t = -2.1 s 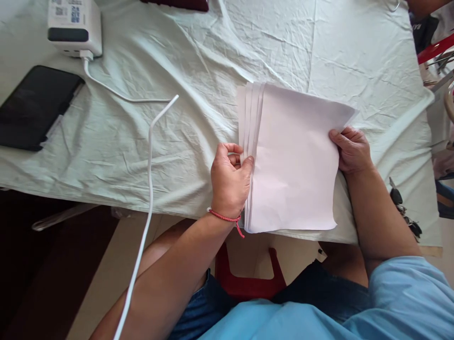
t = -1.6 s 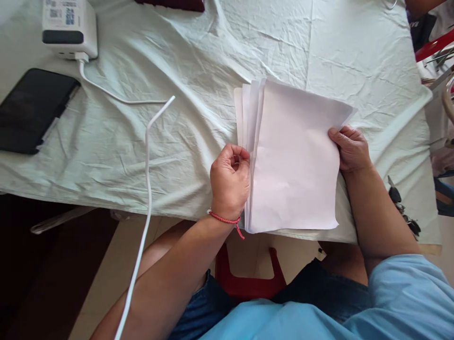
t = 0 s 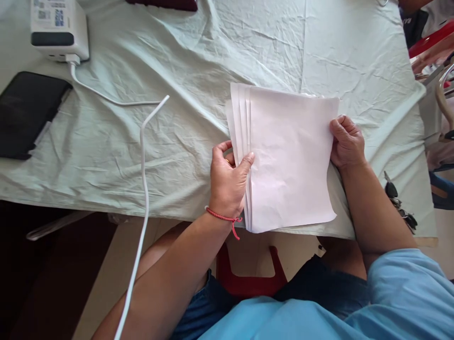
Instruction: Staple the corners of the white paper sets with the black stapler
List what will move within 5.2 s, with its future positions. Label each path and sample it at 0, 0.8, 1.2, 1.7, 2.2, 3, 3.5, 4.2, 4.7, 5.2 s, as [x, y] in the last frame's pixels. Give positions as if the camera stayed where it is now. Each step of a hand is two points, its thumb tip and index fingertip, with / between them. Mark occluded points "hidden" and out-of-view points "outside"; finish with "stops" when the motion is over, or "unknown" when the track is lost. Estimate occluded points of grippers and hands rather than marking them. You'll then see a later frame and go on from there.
stack of white paper sheets: [285, 159] [283, 155] [285, 156] [283, 134] [234, 81] [267, 76] [343, 102] [336, 166] [313, 140] [311, 196]
left hand: [255, 153]/[238, 145] [255, 149]/[254, 142] [260, 146]/[256, 145] [267, 147]/[260, 146] [221, 116]/[221, 121] [239, 118]/[234, 112] [252, 129]/[237, 118] [259, 164]/[262, 154] unknown
right hand: [332, 121]/[336, 129] [331, 123]/[336, 126] [327, 122]/[336, 128] [343, 114]/[339, 122] [338, 159]/[305, 144] [308, 141]/[318, 118] [353, 136]/[370, 112] unknown

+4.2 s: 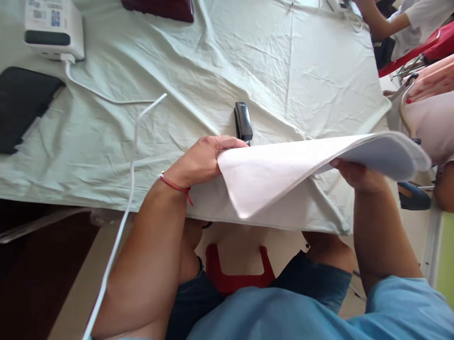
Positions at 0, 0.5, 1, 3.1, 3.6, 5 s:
stack of white paper sheets: [312, 164] [296, 143] [293, 191] [281, 189] [289, 198] [291, 199]

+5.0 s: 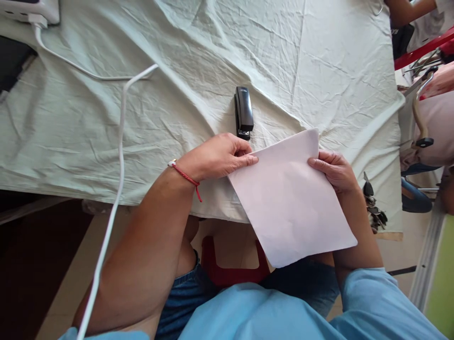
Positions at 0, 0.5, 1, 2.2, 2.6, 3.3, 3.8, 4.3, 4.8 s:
stack of white paper sheets: [293, 198] [316, 147] [292, 121] [292, 123] [293, 123] [289, 131] [285, 178] [291, 178] [290, 160]
left hand: [259, 161]/[252, 170] [261, 136]/[254, 156] [247, 118]/[241, 135] [239, 126]/[228, 136] [237, 121]/[227, 137] [241, 123]/[233, 130] [251, 168]/[248, 171] [251, 139]/[250, 141] [242, 136]/[251, 134]

